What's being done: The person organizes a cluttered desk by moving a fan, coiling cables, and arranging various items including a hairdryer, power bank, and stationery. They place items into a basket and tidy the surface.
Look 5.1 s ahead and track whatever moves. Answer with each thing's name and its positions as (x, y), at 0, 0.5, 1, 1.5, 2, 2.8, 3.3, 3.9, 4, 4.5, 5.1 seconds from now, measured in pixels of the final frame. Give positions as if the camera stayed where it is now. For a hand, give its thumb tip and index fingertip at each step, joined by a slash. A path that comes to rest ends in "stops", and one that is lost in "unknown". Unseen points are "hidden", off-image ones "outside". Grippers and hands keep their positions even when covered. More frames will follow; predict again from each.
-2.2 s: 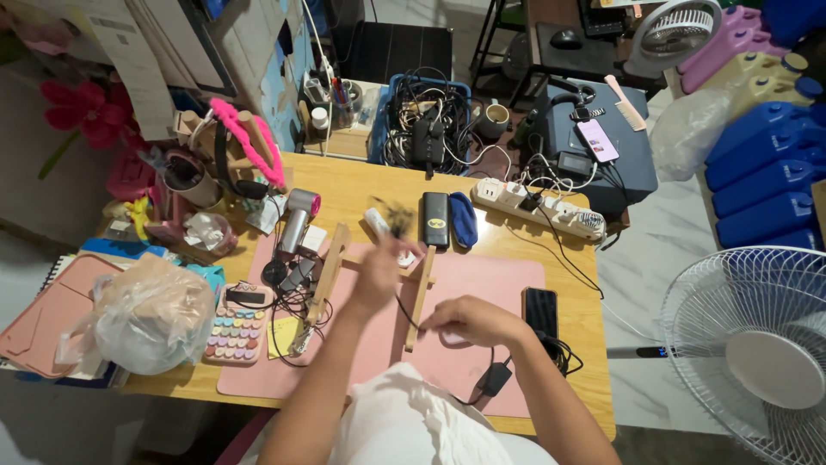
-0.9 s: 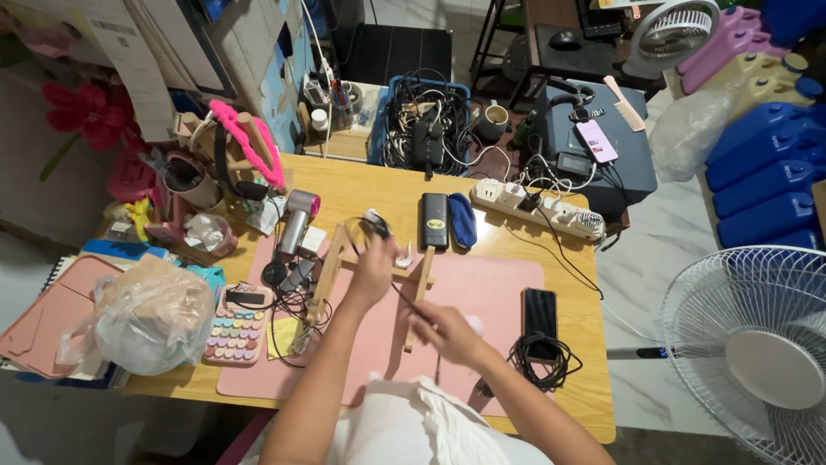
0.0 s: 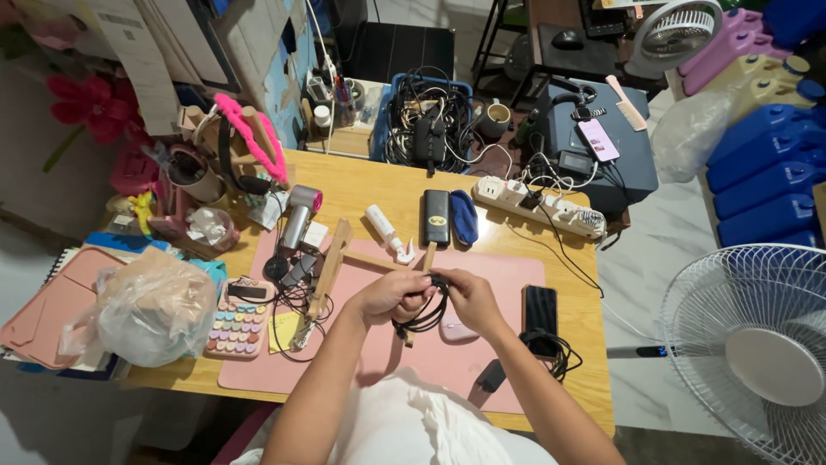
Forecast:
black USB cable: (423, 305) (428, 296) (423, 287) (406, 277) (423, 268) (443, 270) (439, 271) (432, 269) (439, 265) (443, 258) (448, 248)
left hand: (428, 278)/(425, 294) (428, 269)/(427, 286) (415, 255)/(425, 269) (394, 242)/(400, 260) (395, 238)/(406, 254) (416, 244)/(425, 260) (409, 244)/(422, 259) (407, 247)/(417, 253) (410, 264)/(414, 266) (418, 259)/(414, 257) (421, 251)/(411, 237)
right hand: (446, 287)/(435, 271) (440, 291)/(435, 289) (450, 283)/(443, 269) (440, 315)/(420, 306) (448, 279)/(441, 278) (466, 275)/(458, 262) (462, 274)/(454, 263) (456, 271)/(451, 259) (458, 269)/(454, 259) (460, 264)/(459, 250) (465, 256)/(462, 249)

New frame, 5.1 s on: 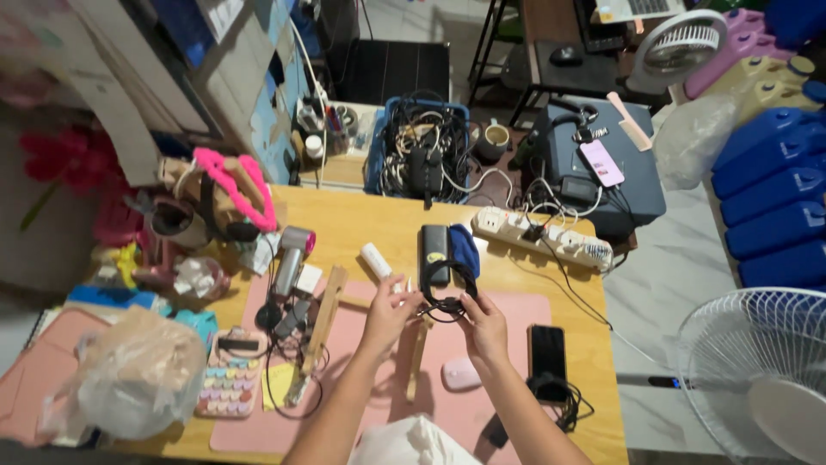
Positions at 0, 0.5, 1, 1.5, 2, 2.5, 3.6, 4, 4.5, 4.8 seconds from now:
black USB cable: (447, 291) (423, 220) (425, 134) hidden hidden hidden hidden hidden hidden hidden
silver and pink hair dryer: (292, 256) (292, 256) (292, 256) (292, 256) (297, 255) (311, 254) (560, 221) (514, 205) (465, 133) (435, 126)
left hand: (419, 296)/(408, 279) (402, 226)/(402, 222) (415, 151)/(405, 143) (400, 223)/(396, 214) (300, 293)/(281, 276) (326, 291)/(301, 277) (362, 266)/(364, 275) (414, 177)/(418, 160) (427, 124)/(428, 118) (418, 143)/(417, 137)
right hand: (465, 296)/(461, 288) (440, 231)/(438, 223) (440, 147)/(451, 138) (425, 209)/(423, 201) (379, 278)/(374, 274) (390, 301)/(381, 296) (598, 242)/(590, 227) (533, 222)/(536, 209) (475, 146)/(478, 145) (438, 127)/(455, 127)

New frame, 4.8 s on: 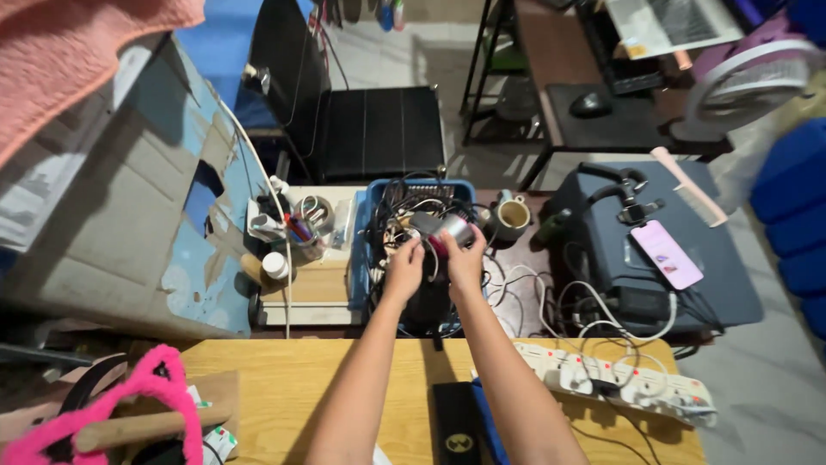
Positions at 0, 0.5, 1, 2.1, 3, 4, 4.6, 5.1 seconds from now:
black power bank: (457, 429) (457, 429) (468, 424) (454, 256) (467, 275) hidden hidden hidden
blue pouch: (490, 424) (490, 424) (490, 424) (490, 424) (483, 388) (402, 264) stops
left hand: (421, 248)/(417, 237) (418, 298)/(409, 283) (479, 440)/(448, 435) (451, 303)/(454, 286) (478, 402)/(468, 381) (405, 306)/(401, 286) outside/(385, 463) outside
right hand: (447, 234)/(468, 226) (465, 304)/(475, 283) (481, 445)/(496, 418) (457, 282)/(466, 254) (481, 420)/(498, 382) (420, 324)/(415, 295) outside outside

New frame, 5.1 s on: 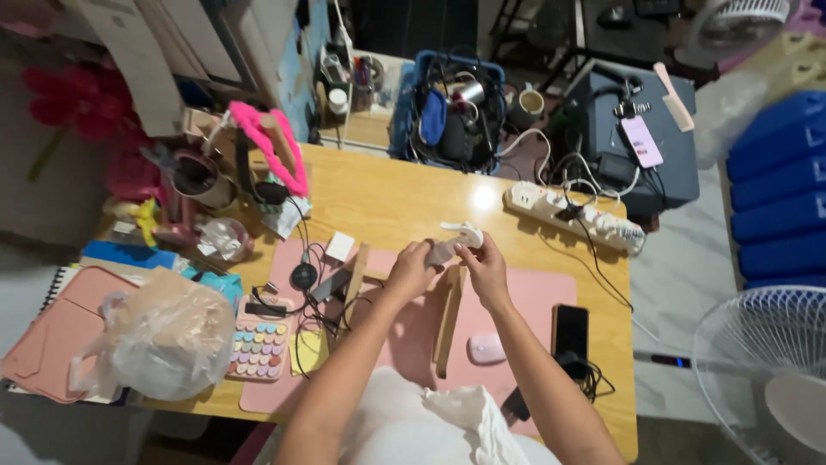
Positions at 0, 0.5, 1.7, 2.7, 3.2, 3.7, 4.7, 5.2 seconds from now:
small white spray bottle: (450, 245) (396, 167) (365, 109) stops
wooden laptop stand: (403, 292) (403, 292) hidden (411, 288) (432, 257) (431, 234) (442, 215) (442, 215)
black headset cable with round control: (303, 276) (303, 276) (303, 276) (303, 276) (348, 287) (354, 283) (359, 324) (359, 324)
left hand: (437, 267)/(436, 241) (394, 190)/(384, 169) (364, 130)/(357, 114) (360, 314)/(351, 286) (339, 266)/(341, 290) (388, 244)/(390, 247) (345, 257)/(338, 252) (348, 277)/(348, 258)
right hand: (455, 248)/(462, 231) (402, 173)/(406, 161) (365, 113)/(374, 102) (443, 334)/(475, 301) (496, 245)/(495, 238) (489, 204)/(488, 203) (493, 210)/(530, 187) (443, 303)/(441, 287)

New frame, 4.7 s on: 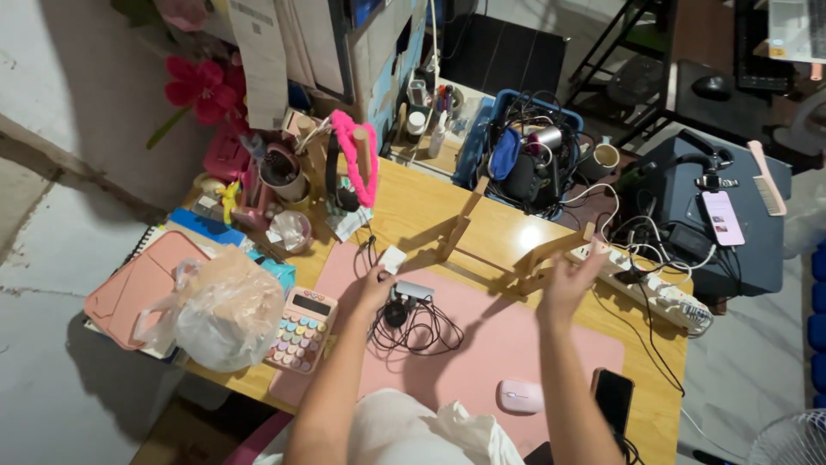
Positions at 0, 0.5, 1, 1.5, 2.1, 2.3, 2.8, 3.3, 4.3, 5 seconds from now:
white square charger: (391, 260) (391, 263) (385, 268) (496, 307) (614, 206) (591, 185) (559, 144) stops
gray USB hub: (413, 292) (413, 292) (413, 292) (413, 292) hidden hidden hidden hidden (418, 325) (457, 337)
black headset cable with round control: (396, 313) (396, 313) (396, 313) (396, 313) hidden hidden hidden hidden (417, 357) (539, 356)
left hand: (394, 272)/(388, 265) (395, 292)/(398, 274) (398, 285)/(398, 279) (478, 326)/(487, 323) (600, 217)/(600, 191) (582, 194)/(576, 175) (564, 175)/(548, 163) (538, 240)/(542, 234) (378, 333)/(365, 336) (418, 324)/(422, 319)
right hand: (556, 255)/(599, 238) (486, 338)/(486, 322) (485, 358)/(482, 346) (513, 330)/(524, 304) (618, 219)/(623, 210) (595, 194)/(602, 189) (574, 172)/(586, 163) (603, 229)/(606, 214) (471, 344)/(475, 349) (618, 340)/(607, 345)

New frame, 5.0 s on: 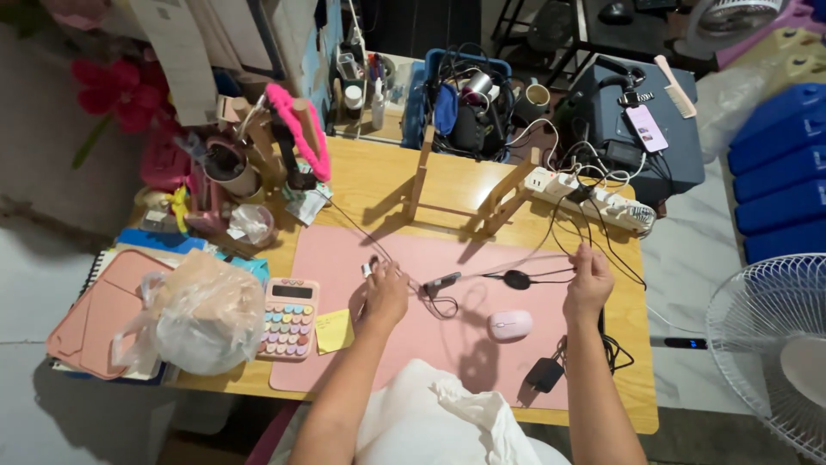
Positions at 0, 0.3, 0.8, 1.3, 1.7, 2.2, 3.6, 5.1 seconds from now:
gray USB hub: (441, 282) (442, 286) (439, 295) (510, 289) (499, 296) (496, 307) (480, 317) (460, 319)
black headset cable with round control: (516, 279) (523, 280) (523, 278) (523, 278) (523, 278) (527, 303) (424, 301) (388, 279)
left hand: (403, 286)/(406, 280) (440, 291)/(437, 286) (444, 276)/(446, 277) (416, 293)/(417, 271) (466, 307)/(478, 293) (381, 291)/(370, 292) (412, 240)/(421, 256) (353, 216)/(358, 230)
right hand: (580, 251)/(571, 259) (498, 289)/(521, 261) (444, 308)/(440, 281) (506, 287)/(516, 284) (483, 305)/(491, 270) (535, 260)/(529, 260) (447, 233)/(448, 231) (448, 274)/(446, 274)

